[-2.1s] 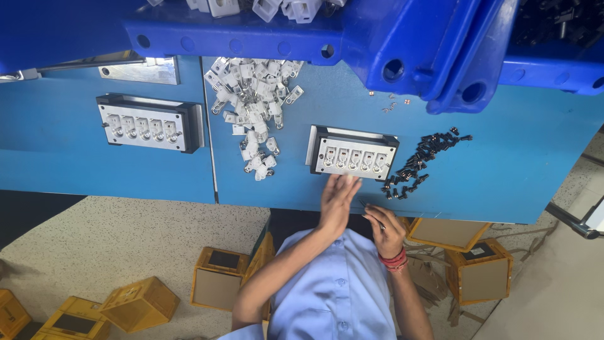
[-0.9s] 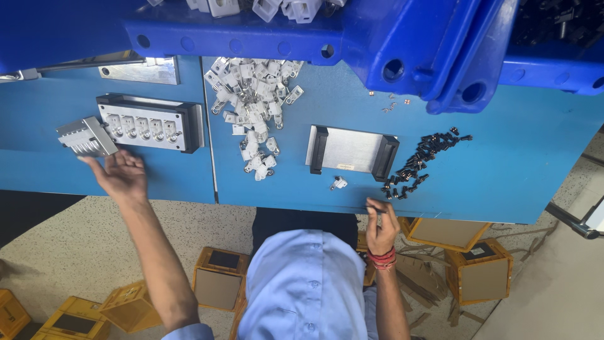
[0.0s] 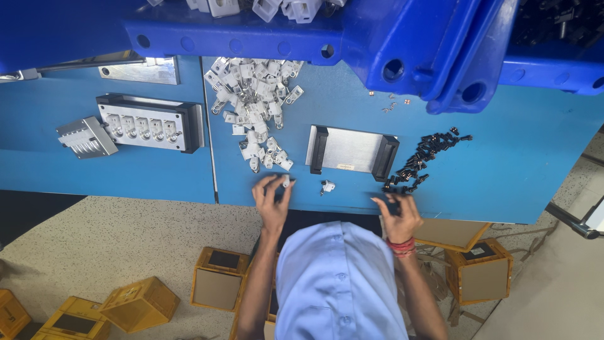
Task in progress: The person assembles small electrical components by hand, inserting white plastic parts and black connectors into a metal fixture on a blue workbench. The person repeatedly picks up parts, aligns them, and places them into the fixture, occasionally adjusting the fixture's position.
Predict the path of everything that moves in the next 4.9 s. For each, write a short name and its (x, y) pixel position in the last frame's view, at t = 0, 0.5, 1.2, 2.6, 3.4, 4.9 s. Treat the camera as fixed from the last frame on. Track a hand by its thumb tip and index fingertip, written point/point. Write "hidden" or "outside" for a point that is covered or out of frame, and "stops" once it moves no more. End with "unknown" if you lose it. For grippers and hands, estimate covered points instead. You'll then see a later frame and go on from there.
white plastic housing: (285, 181) (328, 207) (328, 213) (322, 181) stops
white plastic housing: (286, 164) (286, 164) (286, 164) (298, 190) (338, 223) (311, 182)
left hand: (291, 185)/(282, 179) (329, 212)/(332, 199) (330, 217)/(335, 203) (298, 191)/(289, 187) (340, 228)/(345, 213) (285, 164)/(273, 160)
right hand: (376, 198)/(389, 191) (373, 215)/(376, 208) (348, 243)/(348, 238) (344, 218)/(345, 209) (344, 225)/(350, 216) (390, 188)/(391, 181)

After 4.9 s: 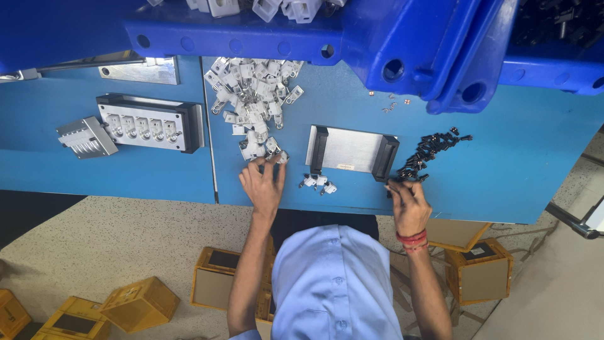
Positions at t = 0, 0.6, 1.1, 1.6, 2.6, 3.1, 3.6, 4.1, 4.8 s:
dark metal tweezers: hidden hidden (339, 232) (340, 230) (366, 223) (358, 220) hidden hidden hidden
white plastic housing: (281, 158) (330, 224) (327, 218) (330, 218) (304, 179) stops
white plastic housing: hidden (273, 163) (273, 163) (273, 163) (303, 199) (336, 218) (324, 215) (323, 216) hidden
left hand: (285, 164)/(273, 160) (333, 229)/(336, 214) (327, 221)/(333, 206) (332, 226)/(338, 210) (312, 204)/(300, 203) (336, 222)/(342, 208) (325, 218)/(332, 204) (326, 227)/(330, 209) (382, 194)/(377, 169)
right hand: (390, 188)/(391, 181) (343, 228)/(346, 222) (345, 261)/(344, 252) (348, 255)/(346, 247) (352, 230)/(353, 219) (340, 222)/(349, 216) (350, 222)/(347, 216) (338, 253)/(335, 244) (370, 199)/(373, 190)

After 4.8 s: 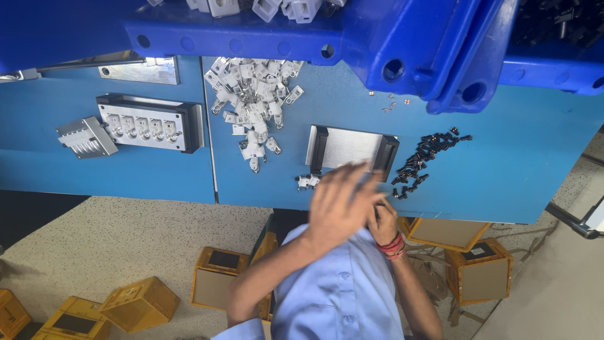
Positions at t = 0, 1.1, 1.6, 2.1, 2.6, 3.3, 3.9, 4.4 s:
five-slot metal fixture plate: hidden (104, 172) (310, 205) (357, 158) stops
dark metal tweezers: hidden hidden hidden hidden (353, 193) (360, 166) (348, 195) (366, 199)
white plastic housing: (333, 189) (333, 189) (333, 189) (333, 189) (344, 194) (354, 160) stops
white plastic housing: (303, 181) (303, 181) (303, 182) (303, 182) (303, 182) (329, 154) stops
white plastic housing: hidden (336, 180) (336, 180) (336, 180) (336, 180) (336, 180) (336, 180) (358, 189)
left hand: (382, 194)/(378, 169) (119, 189)/(100, 157) (304, 227)/(321, 187) (349, 170)/(376, 135) (302, 193)/(304, 178) (331, 165)/(329, 147) (316, 185)/(316, 173) (324, 191)/(321, 178)
right hand: (370, 199)/(373, 189) (371, 188)/(365, 178) (378, 190)/(373, 186) (375, 195)/(371, 189) (343, 199)/(351, 188) (354, 169)/(365, 156) (341, 193)/(347, 176) (358, 198)/(363, 183)

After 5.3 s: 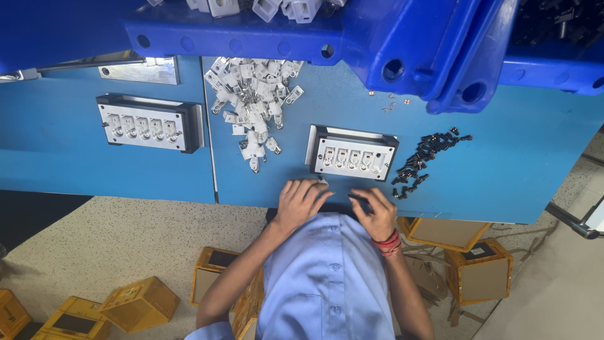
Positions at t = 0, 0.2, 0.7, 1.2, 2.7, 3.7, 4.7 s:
dark metal tweezers: (360, 197) (352, 200) (386, 165) hidden (463, 178) stops
white plastic housing: (322, 182) (325, 185) (380, 162) hidden (378, 163) stops
handful of black connectors: hidden hidden hidden hidden (356, 240) (345, 218) (334, 212)
left hand: (331, 192)/(324, 179) (325, 193)/(324, 177) (384, 209)/(388, 187) (591, 33)/(595, 21) (374, 242)/(371, 238) (360, 222)/(360, 220) (349, 218)/(351, 211)
right hand: (352, 198)/(355, 188) (340, 207)/(347, 193) (380, 175)/(384, 161) (443, 183)/(446, 178) (427, 101)/(447, 80) (364, 231)/(369, 222) (407, 130)/(413, 132)

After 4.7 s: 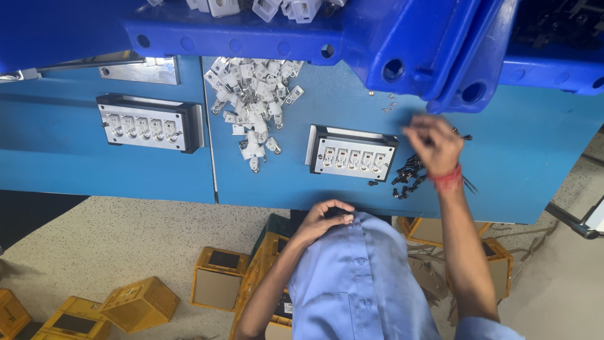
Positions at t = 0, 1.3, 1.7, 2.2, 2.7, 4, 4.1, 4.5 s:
handful of black connectors: (334, 212) (340, 215) (338, 213) (357, 223) hidden hidden hidden hidden
left hand: (349, 218)/(352, 212) (355, 216)/(362, 212) (349, 212)/(353, 211) (372, 230)/(367, 229) (371, 208)/(377, 205) (367, 209)/(374, 208) (365, 210)/(373, 208) (367, 200)/(371, 202)
right hand: (408, 131)/(414, 132) (380, 127)/(387, 111) (378, 212)/(369, 206) (371, 237)/(369, 223) (407, 141)/(408, 130) (389, 186)/(396, 173) (405, 164)/(408, 158) (397, 131)/(404, 123)

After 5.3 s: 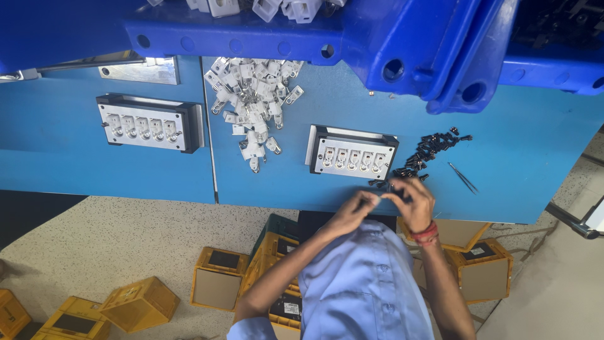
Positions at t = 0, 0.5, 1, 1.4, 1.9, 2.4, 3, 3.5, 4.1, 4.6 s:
handful of black connectors: hidden hidden (344, 205) (348, 218) (363, 214) (341, 206) (352, 211) (363, 218) (356, 212) (350, 206)
left hand: (373, 205)/(376, 203) (353, 205)/(362, 203) (359, 209)/(361, 198) (364, 229)/(364, 220) (377, 221)/(372, 211) (358, 206)/(360, 200) (365, 217)/(370, 206) (376, 229)/(378, 214) (360, 200)/(365, 201) (360, 207)/(361, 205)
right hand: (385, 197)/(391, 181) (391, 105)/(398, 99) (386, 107)/(394, 101) (371, 232)/(372, 223) (377, 213)/(379, 201) (374, 115)/(381, 102) (373, 223)/(378, 217) (375, 233)/(373, 222) (373, 109)/(377, 95) (368, 220)/(371, 217)

